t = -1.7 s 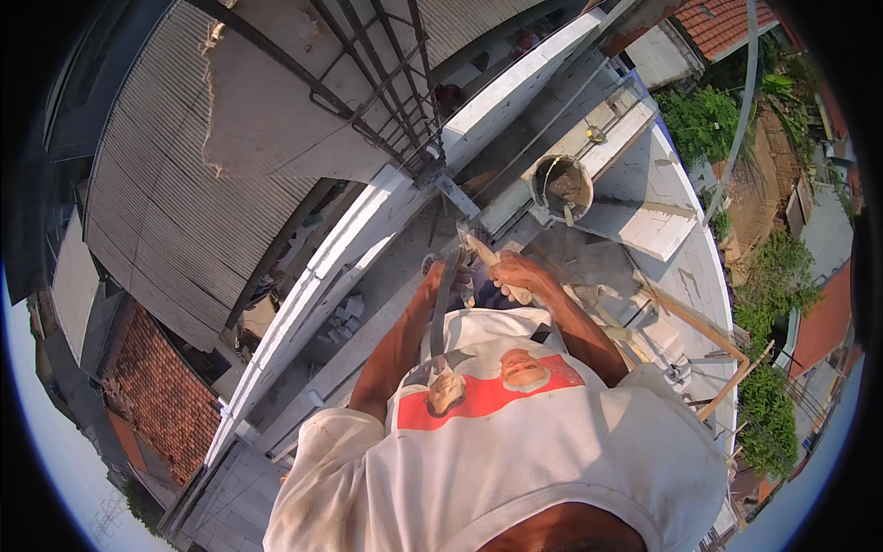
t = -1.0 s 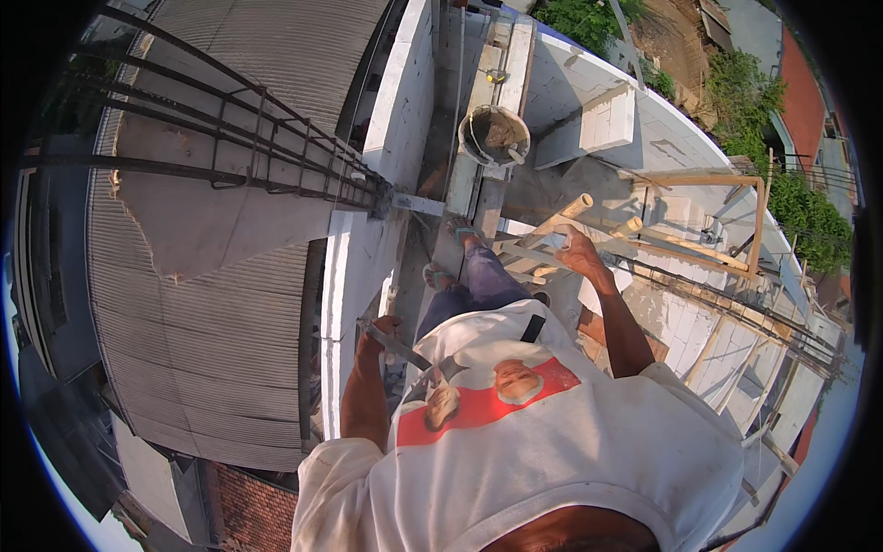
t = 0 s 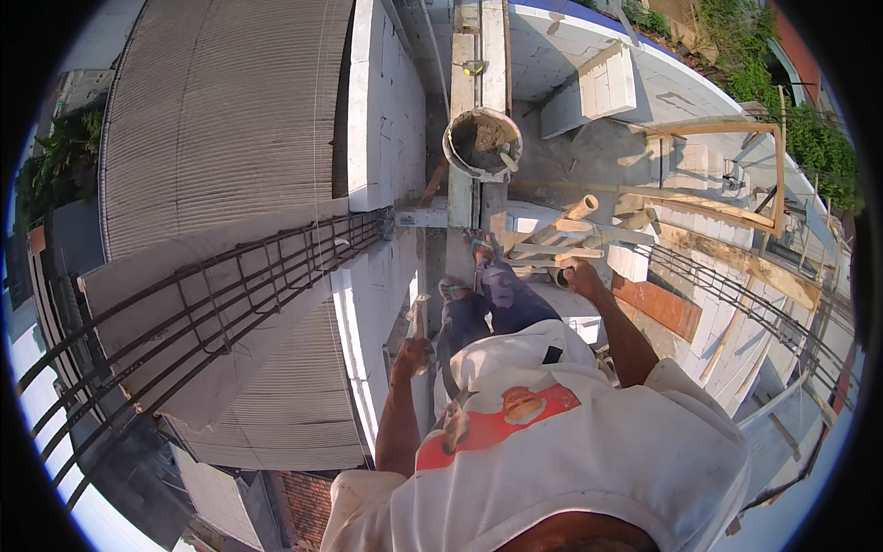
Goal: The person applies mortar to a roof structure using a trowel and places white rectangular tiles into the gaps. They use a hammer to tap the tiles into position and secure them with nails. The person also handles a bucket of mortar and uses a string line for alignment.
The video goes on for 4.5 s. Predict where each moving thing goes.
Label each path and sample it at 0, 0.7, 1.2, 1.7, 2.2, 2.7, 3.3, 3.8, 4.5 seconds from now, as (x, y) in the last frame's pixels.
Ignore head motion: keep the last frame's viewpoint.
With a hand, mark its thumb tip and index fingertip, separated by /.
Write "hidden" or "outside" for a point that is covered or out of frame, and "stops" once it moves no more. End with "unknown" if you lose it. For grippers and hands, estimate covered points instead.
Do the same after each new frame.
wooden-handled claw hammer: (418, 317) (462, 210) stops
left hand: (426, 340)/(428, 347) (452, 239)/(442, 229) (451, 238)/(440, 226) (447, 241)/(435, 225) (544, 212)/(541, 215) (582, 206)/(581, 210) (586, 200)/(588, 205) (590, 199)/(589, 194) (593, 200)/(591, 194)
right hand: (566, 272)/(565, 264) (548, 302)/(548, 300) (547, 320)/(549, 317) (611, 230)/(616, 227) (595, 227)/(597, 220) (593, 221)/(594, 215) (604, 212)/(604, 215) stops

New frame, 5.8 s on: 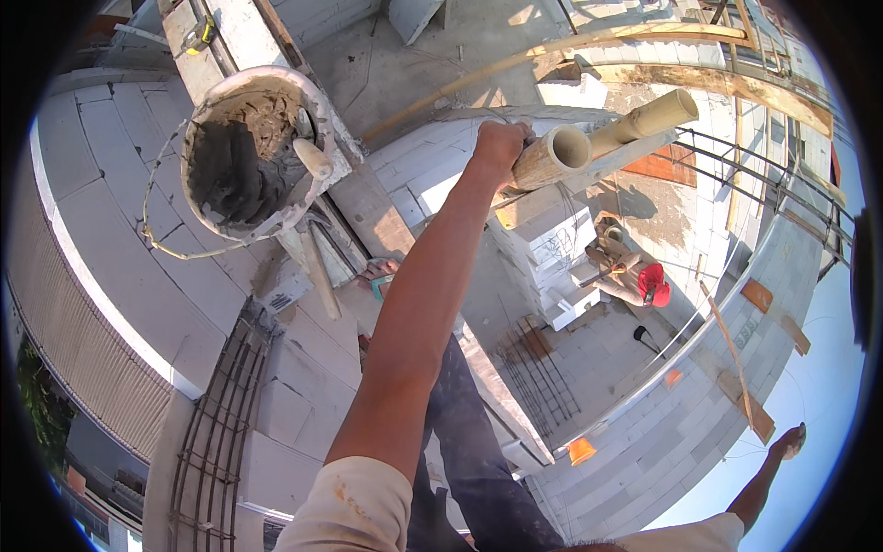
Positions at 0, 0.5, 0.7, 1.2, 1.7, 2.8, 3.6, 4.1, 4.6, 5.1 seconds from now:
thin string line: (593, 228) (554, 275) (549, 258) (544, 235) hidden (409, 444) outside hidden hidden hidden
left hand: (546, 143)/(543, 155) (551, 136)/(537, 150) (547, 129)/(533, 143) (520, 124)/(509, 135) (386, 377)/(378, 363) (283, 471)/(293, 456) outside outside unknown
right hand: (769, 437)/(773, 433) (587, 398)/(586, 398) (556, 382)/(553, 379) (532, 364)/(527, 357) (450, 429)/(440, 420) (492, 377)/(483, 375) outside unknown

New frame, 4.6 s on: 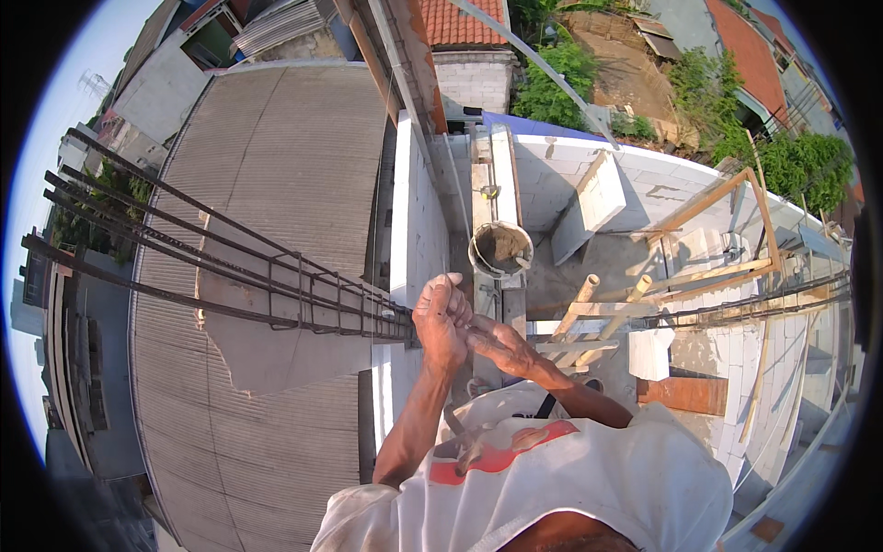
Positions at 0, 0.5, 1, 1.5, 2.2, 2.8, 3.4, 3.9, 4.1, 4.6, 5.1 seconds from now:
thin string line: (459, 317) (472, 289) (541, 315) (537, 312) (602, 252) (612, 229) (602, 229) (597, 225) (568, 245) (552, 249) (566, 251)
left hand: (440, 281)/(454, 283) (345, 188)/(355, 187) (460, 259)/(469, 253) (490, 252)/(503, 251) (548, 148)/(562, 148) (526, 115)/(535, 110) (526, 109)/(530, 99) (502, 106)/(502, 104) (471, 101)/(476, 102) (445, 105)/(441, 102) (445, 110)/(461, 107)
right hand: (473, 338)/(464, 316) (599, 366)/(593, 360) (590, 366)/(585, 363) (574, 354)/(570, 351) (633, 326)/(633, 323) (670, 351)/(665, 345) (647, 337)/(654, 339) (667, 334)/(670, 337) (647, 371)/(655, 365) (634, 374)/(643, 367) (657, 364)/(659, 356)

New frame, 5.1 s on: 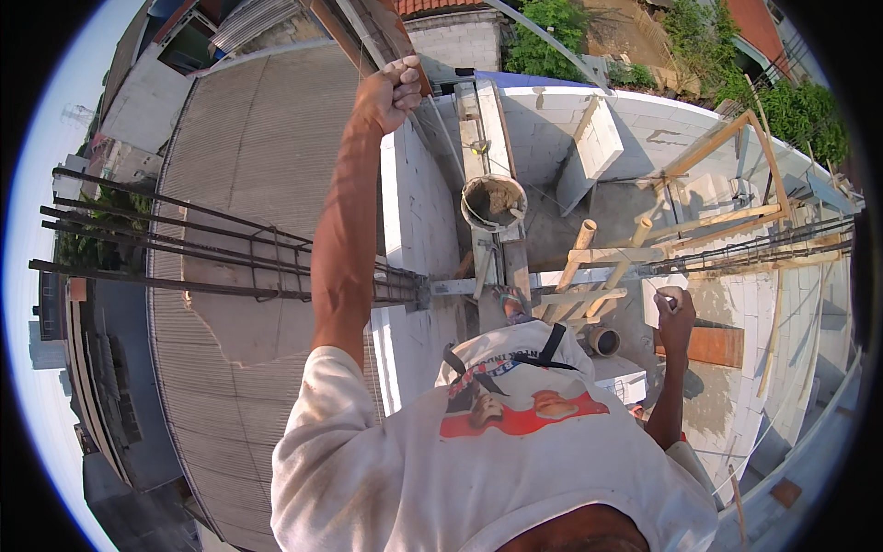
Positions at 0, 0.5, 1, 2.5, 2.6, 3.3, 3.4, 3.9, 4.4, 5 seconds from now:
thin string line: (538, 190) (538, 190) (525, 213) (508, 217) (507, 217) (504, 210) (524, 209) (487, 257) (497, 300) hidden
left hand: (399, 66)/(414, 61) (392, 75)/(404, 70) (364, 84)/(373, 78) (336, 91)/(343, 85) (331, 93)/(338, 86) (362, 88)/(370, 81) (378, 94)/(389, 93) (357, 192)/(368, 182) (435, 287)/(451, 284) (475, 331)/(479, 333)
right hand: (655, 311)/(657, 302) (669, 316)/(673, 309) (671, 318)/(673, 307) (658, 323)/(661, 314) (650, 336)/(652, 324) (639, 327)/(643, 316) (659, 306)/(666, 300) (628, 305)/(629, 294) (543, 309)/(540, 302) (487, 298)/(488, 296)

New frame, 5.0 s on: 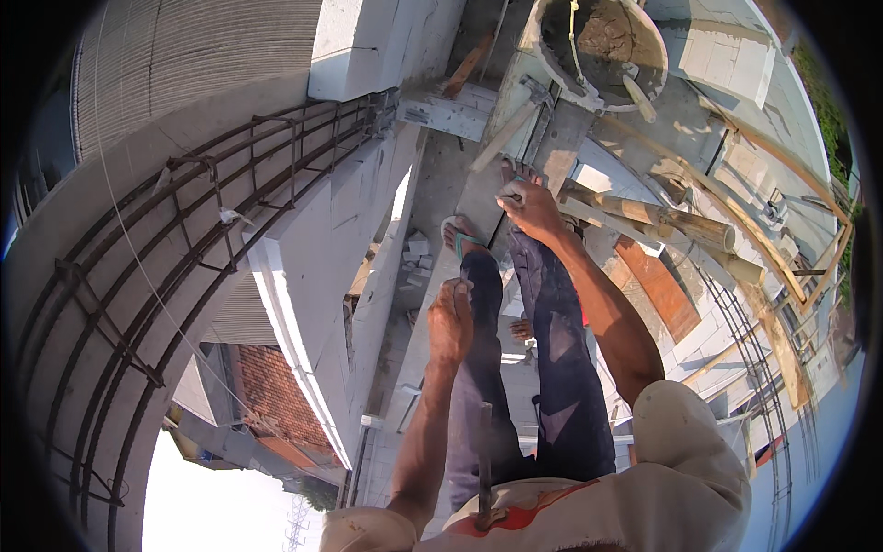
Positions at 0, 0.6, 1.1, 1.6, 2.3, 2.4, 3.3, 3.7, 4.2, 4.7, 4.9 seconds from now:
wooden-handled claw hammer: (509, 131) (509, 131) (509, 131) (509, 131) (500, 133) (510, 139) (641, 387) (635, 427) (643, 366) hidden hidden
left hand: (461, 288)/(466, 286) (447, 270)/(451, 267) (430, 277)/(436, 272) (451, 269)/(456, 268) (460, 293)/(462, 290) (449, 295)/(452, 291) (411, 365)/(419, 349) (412, 353)/(421, 331) (409, 351)/(420, 329) (394, 321)/(406, 307) (395, 320)/(408, 304)
right hand: (502, 200)/(505, 195) (430, 102)/(432, 94) (419, 99)/(422, 95) (455, 113)/(453, 101) (505, 114)/(521, 124) (514, 116)/(526, 127) (634, 358)/(635, 367) (631, 400)/(632, 402) (622, 376)/(623, 379) (620, 370)/(625, 361) (621, 371)/(625, 366)

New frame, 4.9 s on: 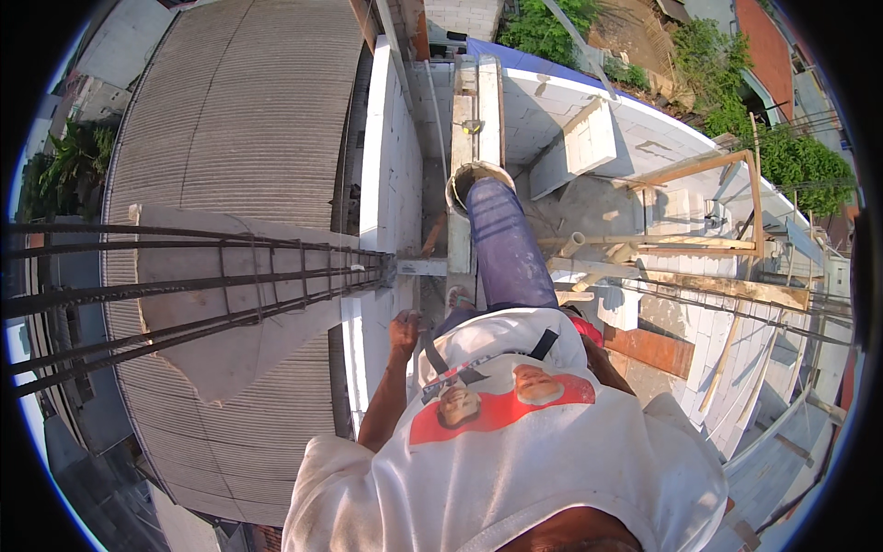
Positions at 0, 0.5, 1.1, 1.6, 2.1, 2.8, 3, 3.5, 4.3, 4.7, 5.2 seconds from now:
wooden-handled claw hammer: hidden hidden (583, 208) (572, 95) (568, 98) (559, 71) (564, 77) (533, 72) (499, 68) (479, 77) (479, 78)
left hand: (415, 314)/(420, 316) (410, 298)/(417, 300) (401, 227)/(410, 235) (383, 169)/(390, 182) (388, 171)/(398, 180) (413, 145)/(422, 154) (416, 128)/(425, 134) (399, 86)/(410, 88) (425, 64)/(426, 68) (413, 76)/(414, 78) (392, 74)/(393, 72)
right hand: (568, 345)/(574, 346) (571, 315)/(576, 317) (581, 213)/(585, 218) (576, 102)/(576, 103) (573, 104)/(578, 106) (565, 72)/(569, 76) (573, 81)/(577, 85) (586, 85)/(596, 88) (499, 73)/(508, 73) (482, 81)/(483, 74) (482, 80)/(482, 74)

